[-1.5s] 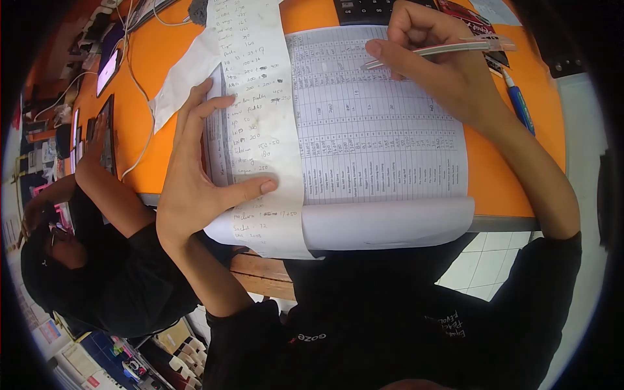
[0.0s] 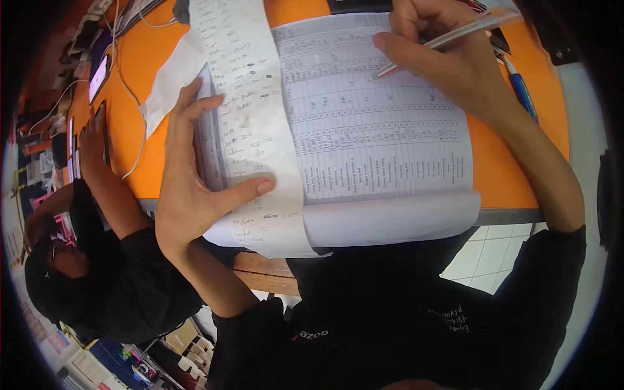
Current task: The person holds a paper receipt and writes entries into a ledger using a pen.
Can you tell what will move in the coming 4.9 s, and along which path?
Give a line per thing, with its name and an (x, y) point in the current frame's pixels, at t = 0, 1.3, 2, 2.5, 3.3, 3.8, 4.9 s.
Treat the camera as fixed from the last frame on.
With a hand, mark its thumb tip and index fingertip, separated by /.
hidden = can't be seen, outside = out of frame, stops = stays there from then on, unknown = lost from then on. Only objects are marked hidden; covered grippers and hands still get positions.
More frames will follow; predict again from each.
clear pen with orange stripe: (447, 38) (463, 102) (444, 185) (445, 147) (461, 151) (461, 160) (473, 148)
long handwritten paper receipt: (253, 117) (266, 125) (263, 131) (257, 127) (263, 134) (263, 136) (266, 127)
ledger with printed table pages: (349, 132) (337, 153) stops
left hand: (266, 188)/(222, 100) (255, 198)/(242, 93) (274, 194)/(250, 85) (268, 192)/(242, 88) (266, 202)/(245, 97) (274, 196)/(247, 91) (271, 194)/(252, 87)
right hand: (382, 49)/(422, 49) (423, 116)/(425, 101) (421, 197)/(411, 191) (424, 165)/(411, 154) (428, 181)/(426, 168) (428, 194)/(426, 176) (432, 186)/(439, 171)

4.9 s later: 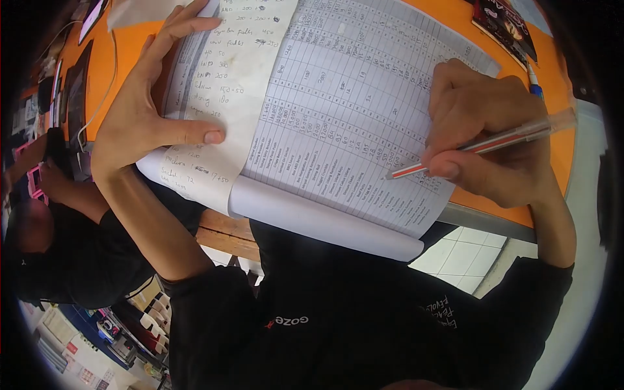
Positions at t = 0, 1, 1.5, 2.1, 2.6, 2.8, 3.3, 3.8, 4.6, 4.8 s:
clear pen with orange stripe: (484, 145) (492, 146) (504, 111) (509, 82) (526, 101) (517, 142) (493, 154) (498, 161) (506, 127) (501, 146)
right hand: (423, 177)/(435, 160) (425, 184)/(445, 166) (442, 134)/(460, 130) (464, 86)/(472, 93) (467, 60)/(504, 76) (440, 110)/(487, 126) (401, 166)/(459, 166) (412, 164)/(471, 170) (434, 118)/(482, 130) (424, 135)/(479, 144)

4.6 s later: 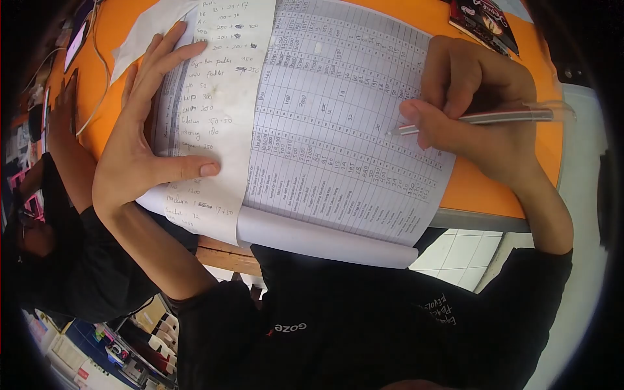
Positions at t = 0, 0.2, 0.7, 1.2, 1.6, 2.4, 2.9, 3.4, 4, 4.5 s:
clear pen with orange stripe: (486, 117) (481, 138) (469, 168) (477, 129) (487, 88) (492, 67) (488, 69) (491, 73) (491, 65) (489, 66)
long handwritten paper receipt: (222, 99) (218, 99) (217, 98) (212, 99) (212, 95) (209, 93) (200, 94) (186, 88) (181, 77) (186, 79)
left hand: (205, 174)/(201, 52) (203, 173)/(199, 52) (200, 171)/(196, 51) (200, 171)/(194, 51) (202, 169)/(192, 52) (203, 170)/(192, 51) (195, 166)/(184, 52) (180, 141)/(186, 52) (201, 130)/(178, 38) (202, 140)/(178, 43)
right hand: (411, 118)/(461, 124) (401, 137)/(458, 139) (378, 187)/(438, 182) (389, 144)/(451, 141) (413, 90)/(464, 95) (419, 52)/(463, 71) (416, 55)/(458, 71) (418, 61)/(459, 78) (414, 50)/(459, 69) (413, 51)/(457, 67)

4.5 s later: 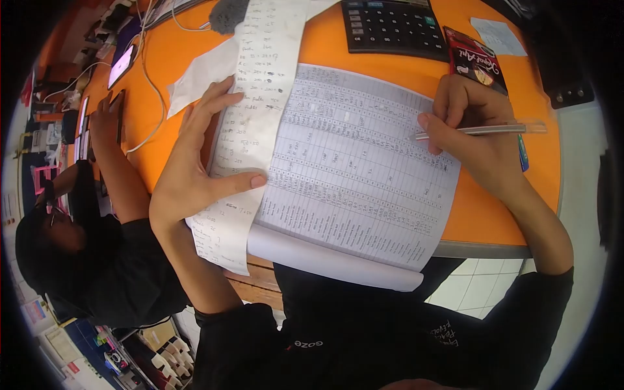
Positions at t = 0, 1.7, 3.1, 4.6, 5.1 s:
clear pen with orange stripe: (480, 130) hidden (490, 125) (465, 211) (477, 164)
long handwritten paper receipt: (250, 132) (249, 129) (238, 121) hidden (237, 133)
left hand: (260, 184)/(242, 99) (257, 158)/(257, 109) (260, 172)/(247, 104) unknown

